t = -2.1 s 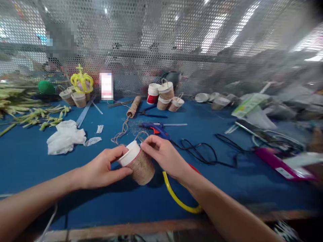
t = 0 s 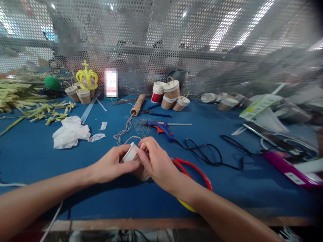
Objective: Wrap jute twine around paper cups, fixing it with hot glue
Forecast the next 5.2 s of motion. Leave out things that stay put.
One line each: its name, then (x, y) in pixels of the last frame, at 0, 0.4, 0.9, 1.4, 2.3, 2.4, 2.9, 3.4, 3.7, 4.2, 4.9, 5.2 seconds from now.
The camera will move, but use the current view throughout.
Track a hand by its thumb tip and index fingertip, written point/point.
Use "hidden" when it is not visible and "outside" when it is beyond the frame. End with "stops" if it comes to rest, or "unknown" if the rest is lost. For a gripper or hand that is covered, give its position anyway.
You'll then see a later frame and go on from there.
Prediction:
twine-wrapped paper cup: (137, 160) (137, 159) (140, 160) (136, 151) (133, 145) stops
blue hot glue gun: (162, 128) (162, 128) (162, 128) (164, 128) (169, 136) (168, 140) (164, 146) (164, 146) (164, 148) (166, 142) stops
jute twine strand: (135, 137) (135, 135) (125, 132) (128, 125) stops
left hand: (139, 163)/(139, 160) (138, 162)/(139, 159) (137, 164)/(139, 164) (133, 155)/(138, 156) (130, 149)/(134, 145) (129, 148)/(133, 145) (130, 148)/(135, 141) (130, 149)/(136, 142) (130, 148)/(137, 142) (130, 149)/(134, 145) stops
right hand: (140, 149)/(141, 152) (139, 149)/(139, 148) (137, 141)/(127, 136) (164, 129)/(165, 129) (159, 146)/(171, 158) (159, 148)/(163, 156) (157, 152)/(155, 154) (160, 150)/(155, 153) (159, 152)/(154, 155) (159, 146)/(155, 150) (159, 147)/(159, 154) (158, 148)/(163, 158)

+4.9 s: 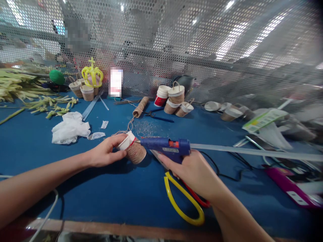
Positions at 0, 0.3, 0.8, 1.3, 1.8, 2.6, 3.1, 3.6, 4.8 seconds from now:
twine-wrapped paper cup: (134, 149) (134, 149) (133, 149) (133, 149) (133, 149) (133, 149) (133, 149) (133, 149) (128, 144)
blue hot glue gun: (169, 147) (169, 147) (170, 143) (168, 142) (169, 147) (169, 141) (170, 140) (171, 140) (157, 136)
left hand: (128, 151)/(135, 147) (129, 151)/(136, 148) (130, 151)/(135, 149) (129, 152)/(134, 150) (127, 152)/(134, 149) (128, 152)/(133, 150) (128, 151)/(133, 149) (127, 152)/(133, 149) (220, 180)/(206, 180)
right hand: (160, 152)/(160, 159) (159, 153)/(163, 163) (162, 148)/(171, 160) (160, 148)/(176, 163) (159, 154)/(173, 169) (159, 149)/(178, 169) (159, 148)/(178, 169) (159, 149)/(176, 169) (169, 144)/(160, 147)

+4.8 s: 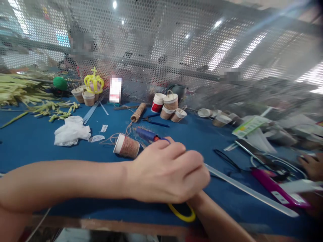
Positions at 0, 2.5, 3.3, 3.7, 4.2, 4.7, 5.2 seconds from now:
twine-wrapped paper cup: (127, 146) (127, 146) (127, 146) (127, 146) (129, 148) (136, 168) (137, 169)
blue hot glue gun: (152, 137) (160, 142) (163, 135) (164, 131) (162, 135) stops
jute twine strand: (128, 130) (128, 130) (128, 130) (128, 130) (128, 130) (123, 135) (140, 142)
left hand: (199, 170)/(191, 173) (217, 151)/(217, 158) (175, 172)/(168, 169) (123, 152)/(121, 147) (124, 151)/(133, 151) (122, 174)/(128, 180) (125, 167)/(131, 173)

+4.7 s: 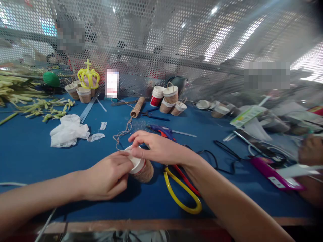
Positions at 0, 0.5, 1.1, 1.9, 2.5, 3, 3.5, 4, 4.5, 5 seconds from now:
twine-wrapped paper cup: (141, 167) (142, 168) (143, 167) (143, 167) (144, 166) (144, 166) (138, 149) (134, 151) (131, 150) (131, 152)
blue hot glue gun: (164, 132) (164, 132) (164, 132) (164, 132) (164, 132) (164, 132) (164, 132) (164, 132) (164, 132) (168, 118)
jute twine strand: (124, 133) (143, 140) (143, 137) (143, 137) (142, 137) (138, 136) (130, 127) stops
left hand: (127, 174)/(134, 180) (130, 167)/(137, 172) (129, 167)/(136, 173) (129, 166)/(136, 173) (130, 166)/(140, 170) (129, 166)/(139, 169) (131, 161)/(138, 151) (129, 154)/(135, 151) (127, 154)/(135, 150) (126, 156)/(133, 155)
right hand: (131, 149)/(132, 153) (144, 141)/(145, 144) (145, 143)/(147, 148) (145, 143)/(149, 150) (144, 145)/(148, 151) (143, 142)/(144, 148) (136, 156)/(138, 138) (129, 164)/(133, 141) (176, 125)/(178, 127) (167, 128)/(167, 128)

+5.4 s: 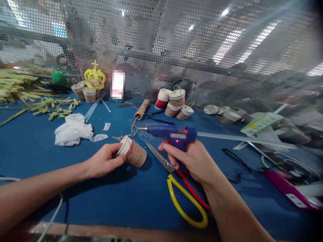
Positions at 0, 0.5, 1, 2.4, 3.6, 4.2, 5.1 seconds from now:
blue hot glue gun: (175, 136) (167, 151) (163, 155) (167, 148) (163, 156) (163, 156) (169, 147)
right hand: (163, 144)/(160, 150) (158, 159)/(166, 169) (157, 159)/(157, 165) (160, 155)/(159, 161) (157, 160)/(156, 165) (157, 161)/(157, 167) (160, 154)/(163, 163)

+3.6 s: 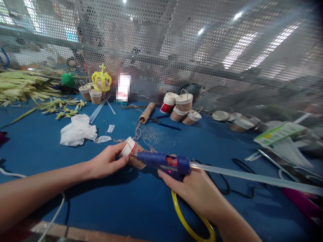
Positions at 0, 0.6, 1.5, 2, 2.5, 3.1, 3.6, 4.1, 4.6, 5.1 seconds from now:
blue hot glue gun: (168, 163) (168, 163) (174, 155) (174, 154) (172, 161) (172, 153) (173, 154) (173, 154) (174, 155) (173, 157)
left hand: (131, 156)/(140, 153) (130, 157)/(140, 153) (127, 160)/(133, 157) (128, 159)/(134, 156) (128, 159)/(135, 155) (126, 160)/(133, 156) (126, 160)/(133, 154) (126, 161)/(133, 153) stops
right hand: (161, 167)/(159, 172) (161, 168)/(160, 174) (164, 160)/(168, 171) (164, 161)/(166, 169) (164, 166)/(163, 169) (163, 159)/(174, 175) (164, 161)/(171, 173) (165, 161)/(169, 172) (164, 162)/(165, 169) (164, 163)/(167, 172)

